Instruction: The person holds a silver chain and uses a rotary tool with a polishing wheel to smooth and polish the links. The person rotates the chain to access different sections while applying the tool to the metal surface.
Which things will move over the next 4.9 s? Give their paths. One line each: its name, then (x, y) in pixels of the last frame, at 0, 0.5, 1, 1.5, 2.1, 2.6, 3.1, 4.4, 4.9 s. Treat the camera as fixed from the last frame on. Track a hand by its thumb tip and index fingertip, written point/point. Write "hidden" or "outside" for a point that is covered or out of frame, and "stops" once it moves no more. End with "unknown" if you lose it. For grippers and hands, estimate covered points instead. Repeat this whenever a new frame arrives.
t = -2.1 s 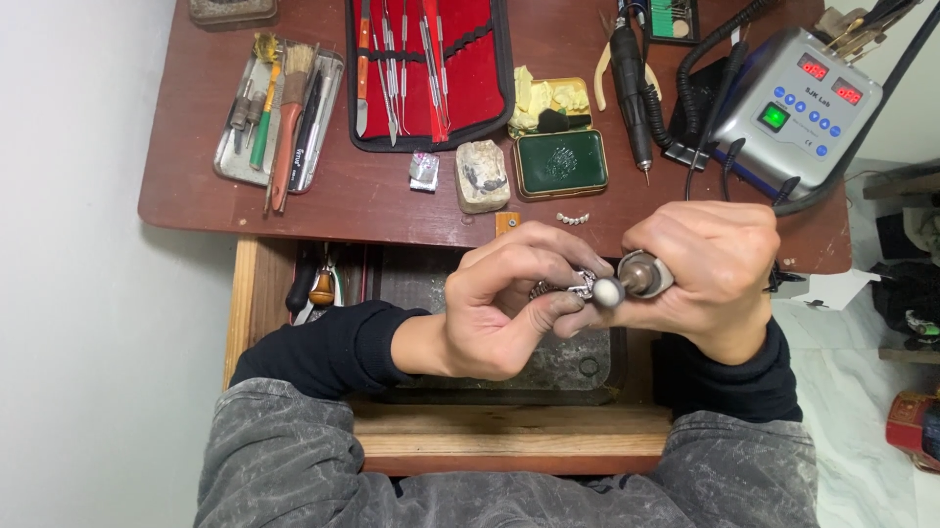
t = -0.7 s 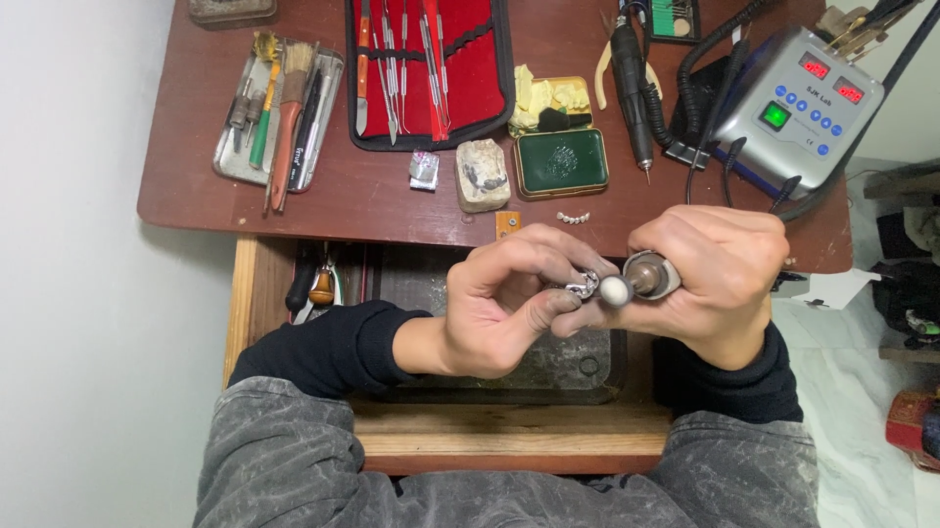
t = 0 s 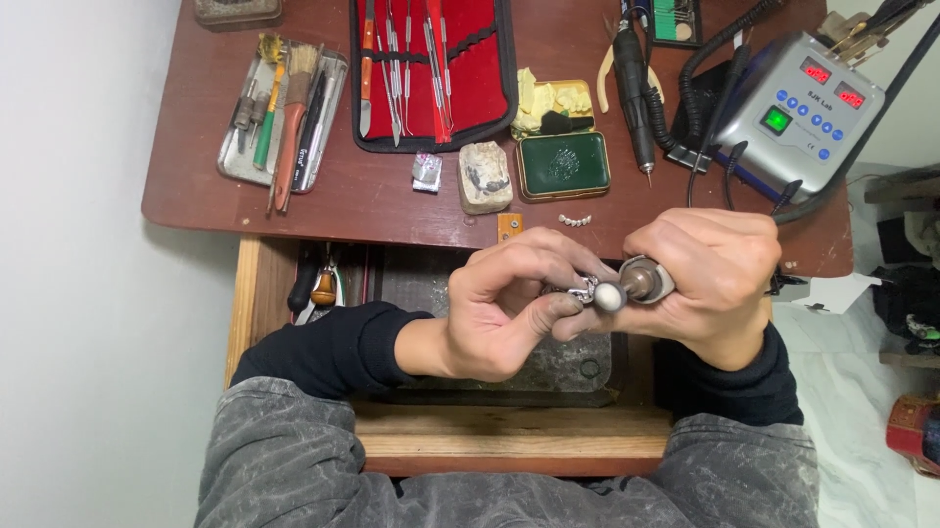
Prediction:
silver chain: (580, 292) (580, 293) (582, 289) (588, 299) (589, 313) (589, 306) (596, 307) (610, 299) (608, 310)
rotary tool with white polishing wheel: (642, 280) (639, 284) (639, 285) (658, 288) (654, 302) (649, 291) (661, 289) (699, 372) (695, 383)
left hand: (569, 300)/(577, 287) (569, 302)/(579, 288) (573, 300)/(579, 286) (579, 303)/(584, 299) (582, 312)/(586, 312) (581, 314)/(583, 303) (585, 312)/(587, 305) (591, 312)/(594, 290) (580, 312)/(593, 305)
right hand: (574, 326)/(637, 259) (576, 326)/(636, 260) (568, 334)/(638, 266) (585, 330)/(650, 263) (586, 337)/(649, 276) (575, 341)/(647, 271) (572, 336)/(648, 268) (619, 312)/(633, 282) (608, 314)/(625, 295)

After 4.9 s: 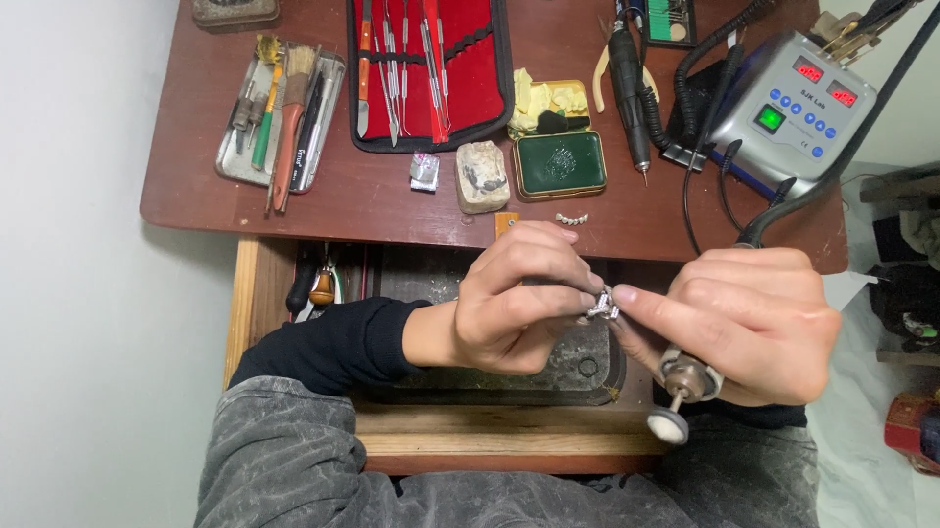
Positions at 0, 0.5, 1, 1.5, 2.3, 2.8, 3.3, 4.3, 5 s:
silver chain: (602, 307) (598, 297) (600, 302) (601, 301) (599, 296) (602, 296) (609, 298) (610, 287) (608, 288)
rotary tool with white polishing wheel: (687, 377) (683, 366) (689, 369) (689, 368) (688, 365) (689, 368) (696, 372) (677, 368) (696, 352)
left hand: (574, 309)/(588, 301) (591, 309)/(585, 290) (599, 317)/(579, 297) (600, 317)/(584, 293) (597, 307)/(597, 285) (598, 305)/(598, 283) (585, 306)/(598, 291) (570, 289)/(595, 276) (593, 283)/(598, 282)
right hand: (602, 310)/(618, 291) (603, 307)/(621, 285) (606, 309)/(625, 287) (608, 307)/(627, 284) (602, 320)/(626, 283) (603, 316)/(629, 286) (601, 312)/(628, 290) (608, 289)/(626, 282) (617, 300)/(634, 279)

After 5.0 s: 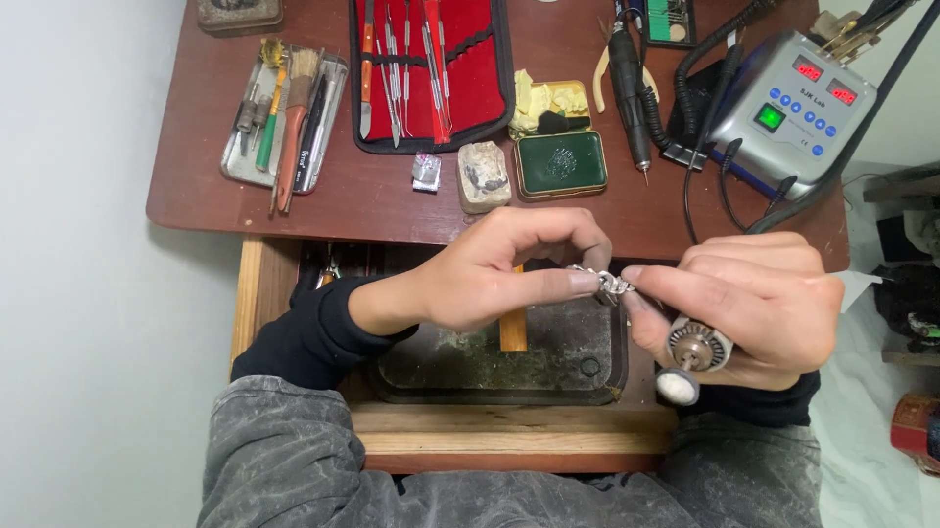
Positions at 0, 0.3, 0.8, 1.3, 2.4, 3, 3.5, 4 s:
silver chain: (608, 285) (614, 282) (583, 245) (475, 138) (498, 159) (510, 162) (504, 155) (476, 126)
rotary tool with white polishing wheel: (696, 348) (705, 340) (690, 253) (573, 171) (543, 184) (541, 184) (538, 182) (530, 178)
left hand: (593, 280)/(598, 279) (603, 289)/(607, 268) (579, 253)/(576, 247) (458, 148)/(453, 146) (493, 171)/(482, 176) (503, 178)/(490, 180) (497, 170)/(485, 173) (470, 134)/(454, 151)
right hand: (617, 297)/(634, 276) (624, 293)/(633, 269) (595, 250)/(664, 238) (508, 236)/(596, 182) (485, 232)/(554, 207) (473, 225)/(528, 165) (475, 226)/(536, 185) (484, 230)/(550, 173)

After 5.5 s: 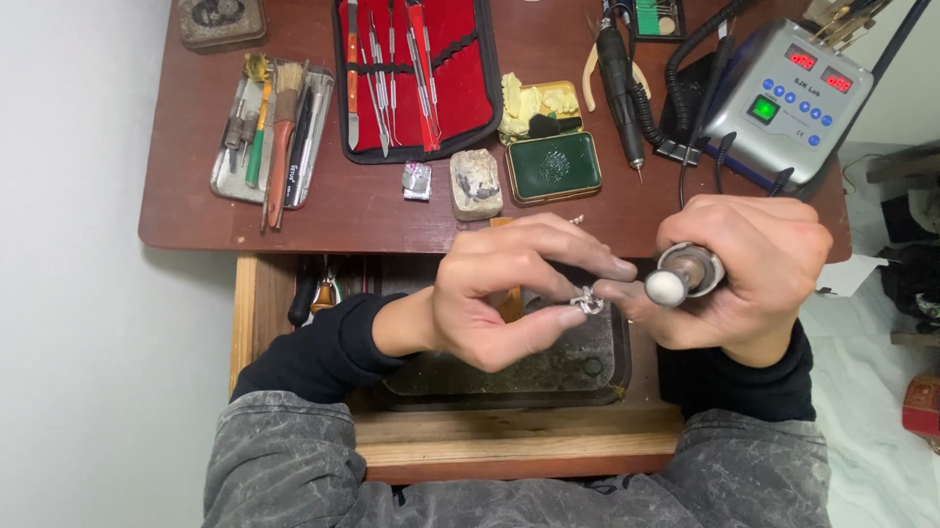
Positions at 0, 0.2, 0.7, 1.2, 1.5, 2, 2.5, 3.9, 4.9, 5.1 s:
silver chain: (587, 301) (580, 290) (583, 281) (579, 281) (579, 281) (578, 283) (574, 286) (569, 274) (563, 286) (564, 284)
rotary tool with white polishing wheel: (689, 270) (682, 269) (648, 272) (641, 270) (638, 270) (643, 268) (637, 275) (634, 271) (619, 269) (623, 273)
left hand: (584, 310)/(577, 307) (574, 304)/(568, 293) (583, 292)/(566, 286) (581, 288)/(563, 287) (578, 289)/(562, 287) (576, 290)/(560, 288) (575, 291)/(558, 293) (563, 287)/(559, 277) (560, 292)/(553, 286) (559, 290)/(552, 287)
right hand: (600, 284)/(667, 252) (596, 300)/(662, 251) (574, 311)/(645, 249) (584, 314)/(639, 245) (580, 318)/(634, 246) (575, 315)/(642, 247) (581, 318)/(635, 248) (556, 328)/(631, 257) (548, 337)/(619, 258) (550, 335)/(623, 259)

